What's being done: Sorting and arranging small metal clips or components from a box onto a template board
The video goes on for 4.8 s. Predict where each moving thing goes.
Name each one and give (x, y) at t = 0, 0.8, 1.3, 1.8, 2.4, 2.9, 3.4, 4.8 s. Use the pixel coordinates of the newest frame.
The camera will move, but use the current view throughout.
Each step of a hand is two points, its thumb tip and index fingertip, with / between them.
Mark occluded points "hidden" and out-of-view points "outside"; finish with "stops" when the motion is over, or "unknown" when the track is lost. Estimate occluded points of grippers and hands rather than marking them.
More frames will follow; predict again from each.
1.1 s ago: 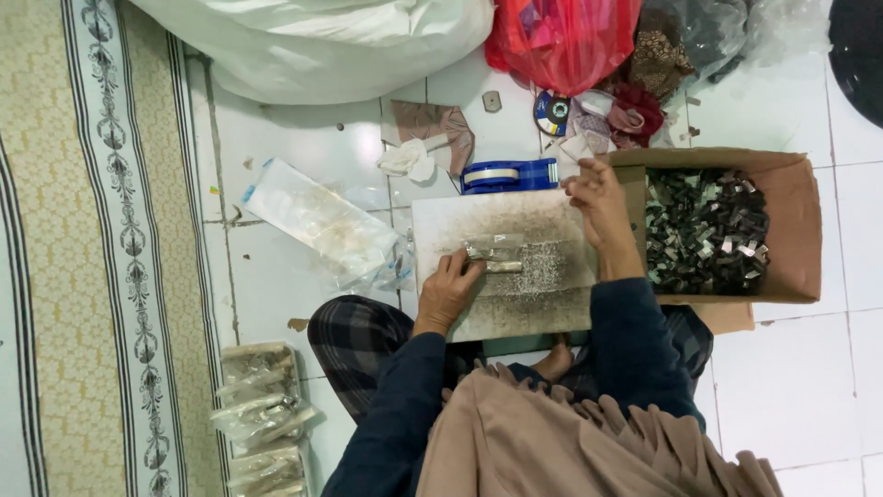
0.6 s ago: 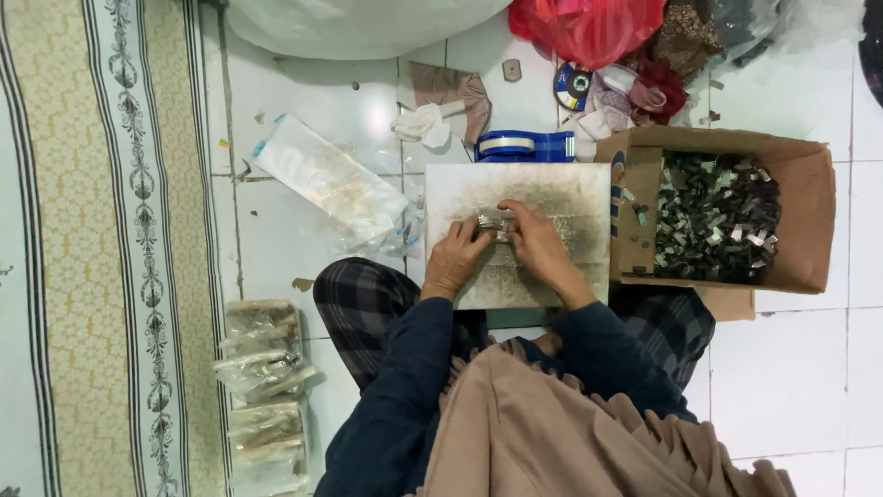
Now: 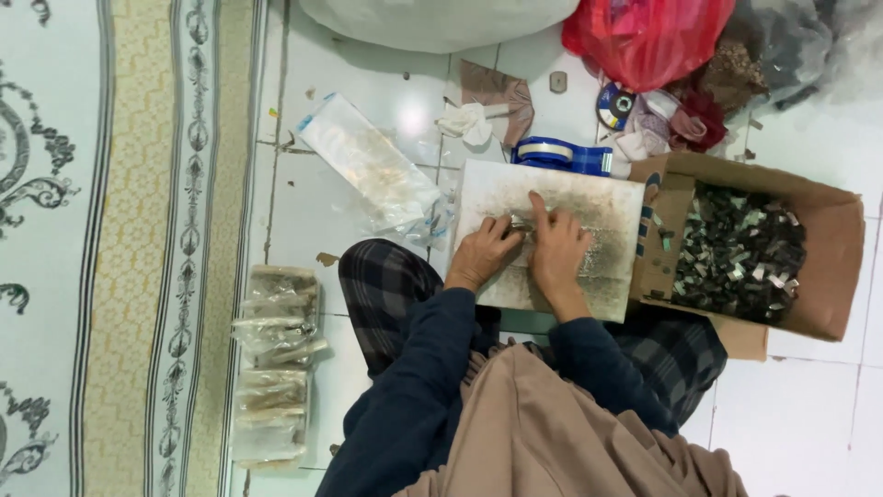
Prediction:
small clear plastic packet of metal clips: (523, 229) (529, 237) (365, 280) (286, 345) (273, 332) stops
brown and white wiping cloth: (488, 108) (488, 108) (488, 108) (488, 108) (488, 108) (488, 108) (491, 105) (501, 221)
left hand: (515, 235)/(511, 241) (505, 244)/(499, 240) (318, 314)/(304, 300) (261, 391)/(253, 376) (330, 312)/(330, 300) (457, 184)/(463, 173) (478, 131)/(497, 101) (505, 246)/(491, 207)
right hand: (544, 230)/(535, 193) (512, 262)/(524, 241) (375, 300)/(367, 290) (288, 357)/(280, 341) (399, 250)/(388, 244) (505, 224)/(508, 209) (509, 219)/(516, 203) (521, 250)/(512, 214)

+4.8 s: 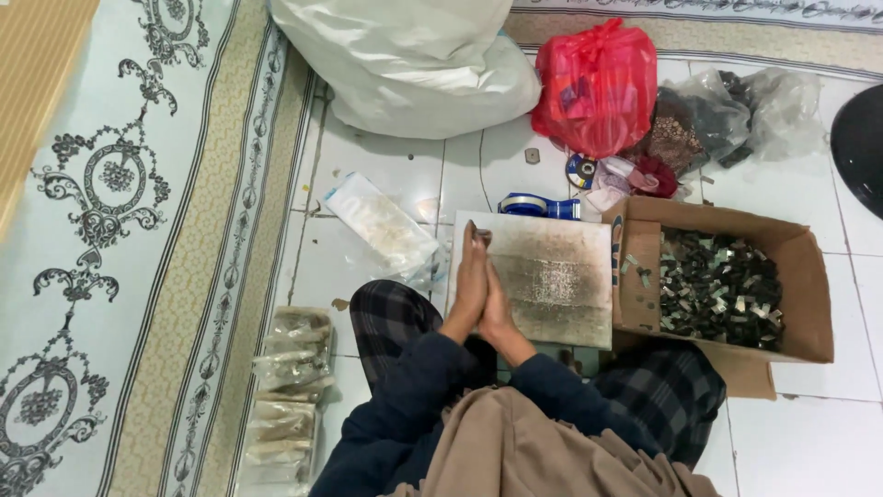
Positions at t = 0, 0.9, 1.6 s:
brown and white wiping cloth: (479, 236) (471, 271) (472, 259)
left hand: (477, 246)/(469, 223) (452, 259)/(462, 250) (466, 269)/(461, 268)
right hand: (493, 252)/(487, 231) (466, 279)/(458, 277) (479, 271)/(472, 268)

